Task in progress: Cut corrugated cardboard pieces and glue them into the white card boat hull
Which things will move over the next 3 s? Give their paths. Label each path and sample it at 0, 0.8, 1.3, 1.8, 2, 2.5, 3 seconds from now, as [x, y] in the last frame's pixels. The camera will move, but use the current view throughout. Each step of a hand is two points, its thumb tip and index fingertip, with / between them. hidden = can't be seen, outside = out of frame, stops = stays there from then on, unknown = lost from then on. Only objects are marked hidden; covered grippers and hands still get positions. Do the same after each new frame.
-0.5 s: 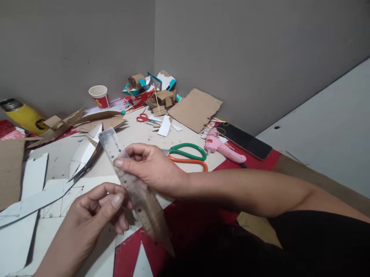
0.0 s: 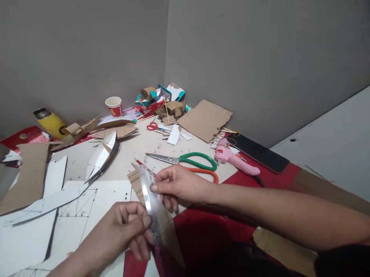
tapered corrugated cardboard strip: [157, 215] [157, 215] [157, 215] [157, 213] [158, 214] [159, 208] [175, 210]
clear plastic ruler: [154, 215] [148, 216] [150, 206] [169, 182] [170, 188] [181, 174] [167, 188]
small triangular cardboard scrap: [136, 166] [136, 166] [136, 166] [136, 166] [136, 166] [142, 155] [144, 150]
left hand: [158, 213]/[152, 229] [148, 199]/[138, 205] [148, 201]/[146, 215] [144, 205]/[141, 185] [147, 210]/[145, 188] [153, 199]/[146, 162] [131, 179]/[134, 169]
right hand: [147, 188]/[160, 195] [165, 175]/[157, 170] [152, 197]/[160, 200] [165, 168]/[171, 172] [161, 170]/[166, 172] [167, 158]/[171, 163] [164, 188]/[166, 186]

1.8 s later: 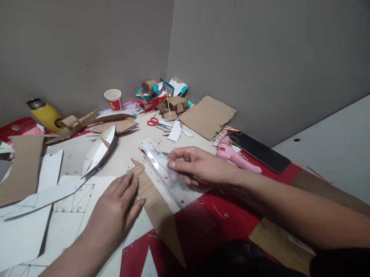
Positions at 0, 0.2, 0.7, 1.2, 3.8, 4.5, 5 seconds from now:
tapered corrugated cardboard strip: [157, 212] [158, 213] [157, 209] [170, 207] stops
clear plastic ruler: [172, 181] [174, 188] [180, 178] [164, 193] [161, 205] [163, 216] [166, 211]
small triangular cardboard scrap: [137, 163] [137, 163] [143, 150] [149, 144] stops
left hand: [143, 202]/[140, 181] [146, 208]/[144, 185] [152, 197]/[146, 158] [130, 175]/[133, 165] [157, 215]/[149, 179] [150, 217]/[150, 184] [155, 214]/[155, 189]
right hand: [166, 165]/[172, 170] [162, 167]/[167, 169] [169, 154]/[172, 160] [164, 186]/[166, 184] unknown

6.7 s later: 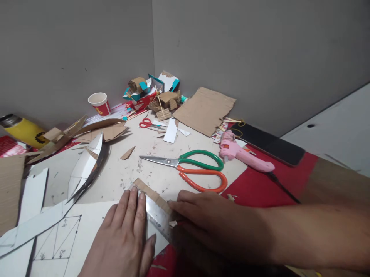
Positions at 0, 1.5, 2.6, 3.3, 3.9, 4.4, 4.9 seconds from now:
clear plastic ruler: [161, 220] [165, 224] [165, 220] [165, 217] [165, 214] [168, 209] [166, 206]
red pencil: hidden [164, 159] [189, 159] [184, 163] [182, 168] [187, 206] [190, 205]
left hand: [150, 234]/[146, 198] [154, 250]/[155, 205] [154, 252]/[156, 201] [153, 252]/[153, 201] [152, 251]/[154, 199] [162, 244]/[148, 198] [161, 246]/[149, 200]
right hand: [181, 221]/[172, 218] [157, 161]/[158, 162] [173, 164]/[172, 169] [170, 165]/[160, 168] [167, 171]/[157, 173] [193, 230]/[176, 212] [197, 223]/[176, 209]

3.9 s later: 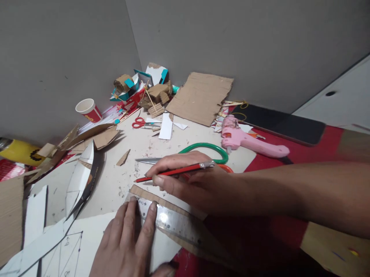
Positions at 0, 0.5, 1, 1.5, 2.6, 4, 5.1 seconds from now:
clear plastic ruler: [169, 220] [170, 216] [167, 213] [168, 213] [169, 213] [169, 213] [168, 210]
red pencil: [175, 172] [189, 212] [192, 209] [193, 211] [167, 181] [153, 172] [151, 173]
left hand: [160, 263]/[154, 206] [168, 255]/[147, 207] [168, 257]/[148, 209] stops
right hand: [157, 179]/[147, 182] [199, 239]/[177, 220] [203, 229]/[177, 216] [201, 229]/[177, 215] [148, 191]/[141, 196] [137, 182]/[142, 189] [138, 183]/[139, 189]

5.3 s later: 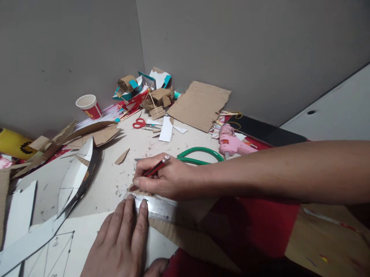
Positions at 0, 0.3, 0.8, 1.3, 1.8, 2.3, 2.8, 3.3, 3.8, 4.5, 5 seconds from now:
clear plastic ruler: [165, 210] [165, 210] [165, 210] [165, 212] [166, 213] [167, 214] [164, 212] [126, 237] [131, 240] [137, 237] [138, 237]
red pencil: [151, 172] [145, 170] [147, 171] [159, 182] [175, 189] [217, 209] [209, 214] [181, 219] [167, 183] [166, 190] [166, 191]
left hand: [162, 261]/[145, 206] [164, 260]/[146, 205] [163, 260]/[146, 206] [162, 263]/[146, 205] [162, 263]/[145, 206] [150, 239]/[139, 208] [127, 232]/[126, 215] [107, 209]/[113, 200] [129, 207]/[120, 191] [135, 207]/[116, 182] [138, 206]/[119, 180]
right hand: [137, 181]/[139, 188] [135, 178]/[140, 186] [139, 180]/[145, 186] [153, 190]/[165, 193] [164, 199]/[178, 204] [191, 210]/[185, 215] [198, 222]/[190, 227] [151, 221]/[145, 215] [162, 189]/[154, 185] [158, 196]/[152, 190] [162, 199]/[151, 191]

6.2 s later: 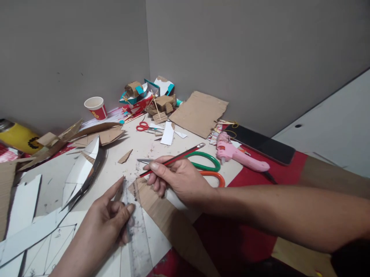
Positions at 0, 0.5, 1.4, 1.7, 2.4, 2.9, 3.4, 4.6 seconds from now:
tapered corrugated cardboard strip: [173, 226] [173, 226] [173, 226] [173, 226] [173, 226] [173, 226] [167, 229] [137, 241]
clear plastic ruler: [138, 234] [137, 231] [136, 234] [136, 234] [136, 235] [122, 232] [119, 236] [119, 236]
red pencil: [172, 160] [170, 168] [166, 172] [166, 172] [168, 180] [180, 170] [169, 184] [182, 180]
left hand: [138, 201]/[123, 179] [137, 202]/[123, 180] [136, 202]/[123, 181] [137, 201]/[124, 180] [137, 202]/[124, 180] [118, 194]/[104, 173] [127, 203]/[125, 193] [135, 218]/[145, 198]
right hand: [148, 163]/[145, 173] [149, 177]/[147, 173] [148, 180]/[146, 181] [148, 181]/[145, 182] [148, 194]/[152, 195] [151, 165]/[146, 170] [149, 187]/[143, 179] [140, 187]/[142, 176]

